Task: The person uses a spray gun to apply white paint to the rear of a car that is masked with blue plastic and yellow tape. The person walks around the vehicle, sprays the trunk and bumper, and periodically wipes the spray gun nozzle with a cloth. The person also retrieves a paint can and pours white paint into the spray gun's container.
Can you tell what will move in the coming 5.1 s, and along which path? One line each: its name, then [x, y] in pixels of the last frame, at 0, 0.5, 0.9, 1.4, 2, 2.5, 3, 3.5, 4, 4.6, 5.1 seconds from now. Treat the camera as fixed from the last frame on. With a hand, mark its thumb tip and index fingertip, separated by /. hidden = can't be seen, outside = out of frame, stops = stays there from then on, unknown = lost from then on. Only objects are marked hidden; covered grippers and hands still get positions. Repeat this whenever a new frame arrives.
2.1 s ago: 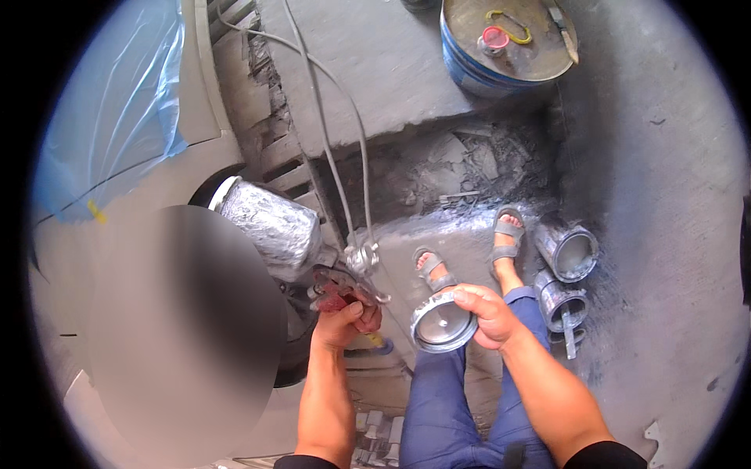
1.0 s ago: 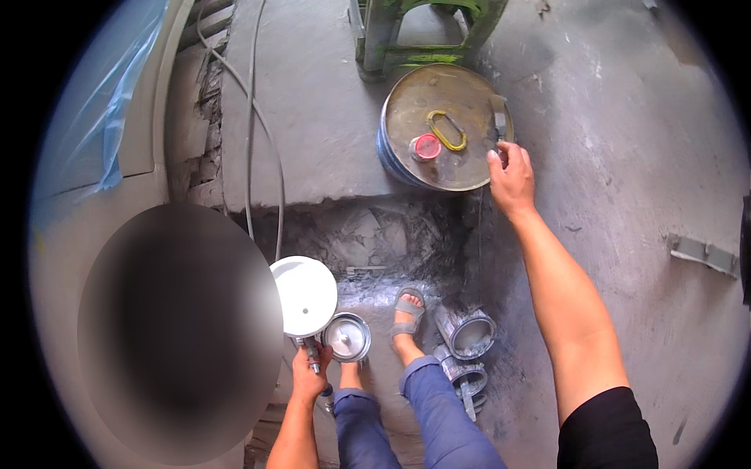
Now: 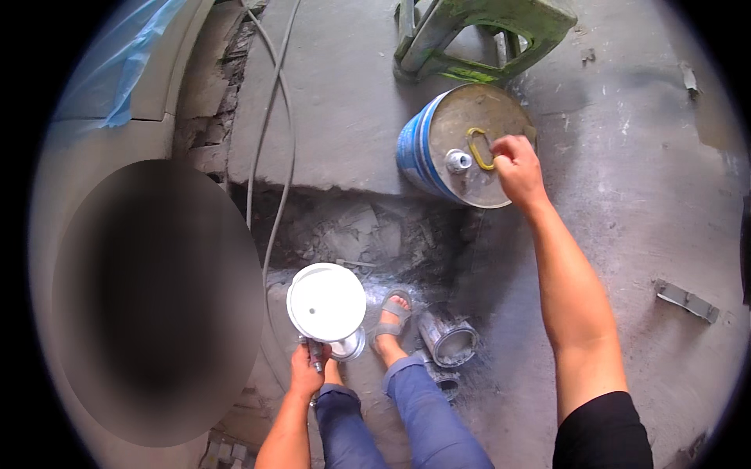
paint spray gun with white cup: [323, 317] [341, 309] [345, 297] [341, 284] [328, 295] [326, 308] [330, 301] [339, 283] [325, 294] stops
round spray cup lid: [347, 345] [352, 340] [350, 331] [339, 322] [322, 337] [329, 349] [328, 344] [342, 327] stops
blue metal drum: [465, 145] [465, 145] [464, 146] [459, 149] [391, 208] [387, 222] [389, 221] [436, 188] [448, 151] stops
wooden-handled paintbrush: [532, 140] [525, 152] [497, 127] [478, 130] [363, 235] [336, 282] [352, 269] [445, 170] [483, 127] [501, 118] [517, 138]
left hand: [328, 348]/[321, 346] [336, 344]/[330, 335] [337, 337]/[331, 331] [324, 326]/[322, 320] [311, 337]/[308, 329] [317, 344]/[316, 340] [317, 343]/[316, 338] [331, 329]/[327, 326] [322, 332]/[317, 328] [318, 333]/[312, 326] [318, 327]/[312, 327]
right hand: [495, 154]/[496, 152] [515, 173]/[524, 173] [495, 156]/[493, 153] [483, 159]/[485, 163] [373, 264]/[377, 262] [352, 298]/[358, 293] [363, 291]/[368, 286] [453, 206]/[457, 206] [489, 155]/[490, 147] [491, 136]/[500, 132] [517, 171]/[517, 177]

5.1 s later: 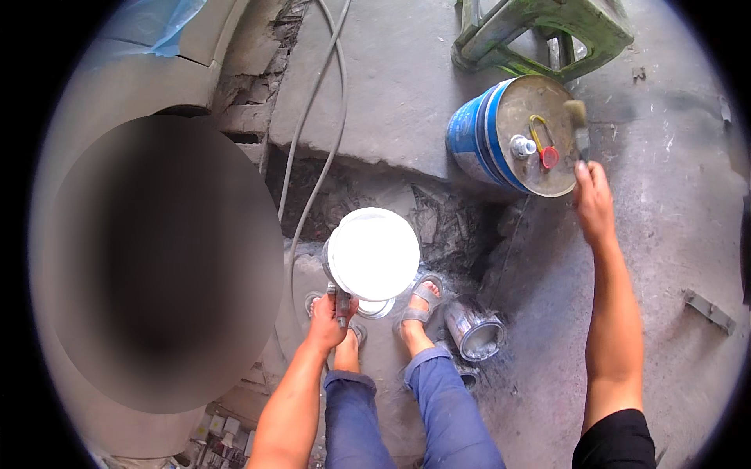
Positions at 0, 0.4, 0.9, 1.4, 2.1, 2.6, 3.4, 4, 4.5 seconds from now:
paint spray gun with white cup: [364, 266] [371, 270] [371, 282] [381, 289] [378, 288] [382, 294] [379, 296] [390, 289] [403, 287]
round spray cup lid: [375, 306] [371, 303] [364, 311] [364, 311] [366, 315] [370, 316] [369, 320] [376, 322] [387, 327]
wooden-handled paintbrush: [581, 136] [439, 280] [423, 283] [442, 325] [436, 278] [428, 312] [419, 306] [461, 318] [451, 298]
left hand: [354, 301]/[347, 301] [353, 304]/[350, 298] [344, 315]/[346, 306] [344, 315]/[346, 307] [346, 316]/[349, 308] [350, 317]/[354, 308] [351, 321]/[354, 312] [356, 320]/[359, 310] [369, 325]/[368, 319]
right hand: [580, 167]/[577, 173] [498, 300]/[486, 272] [468, 310]/[454, 288] [482, 345]/[469, 329] [482, 299]/[472, 279] [456, 327]/[444, 312] [431, 307]/[432, 303] [489, 320]/[492, 312] [486, 307]/[476, 295]

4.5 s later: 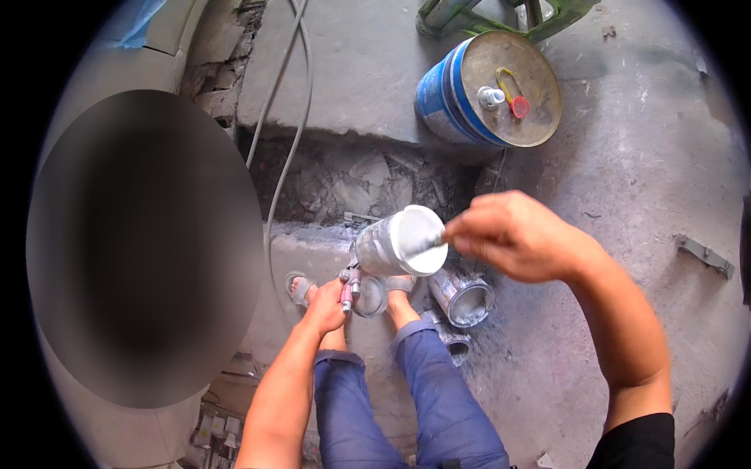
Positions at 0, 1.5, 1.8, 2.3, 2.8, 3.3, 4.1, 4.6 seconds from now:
paint spray gun with white cup: [381, 252] [372, 249] [372, 251] [372, 250] [359, 251] [366, 255] [368, 256] [375, 262]
round spray cup lid: [370, 295] [359, 284] [358, 285] [357, 280] [354, 283] [351, 286] [353, 287] [357, 290]
wooden-handled paintbrush: [429, 243] [443, 246] [442, 246] [434, 266] [409, 222] [439, 257] [437, 258] [430, 282]
left hand: [351, 295]/[349, 290] [337, 287]/[341, 273] [337, 287]/[341, 275] [334, 283]/[337, 272] [331, 287]/[336, 276] [330, 288]/[333, 279] [332, 288]/[335, 278] [335, 292]/[338, 281]
right hand: [468, 250]/[456, 238] [481, 262]/[474, 245] [478, 263]/[472, 247] [464, 279]/[460, 266] [431, 243]/[426, 230] [486, 276]/[473, 261] [480, 270]/[475, 255] [463, 287]/[465, 280]

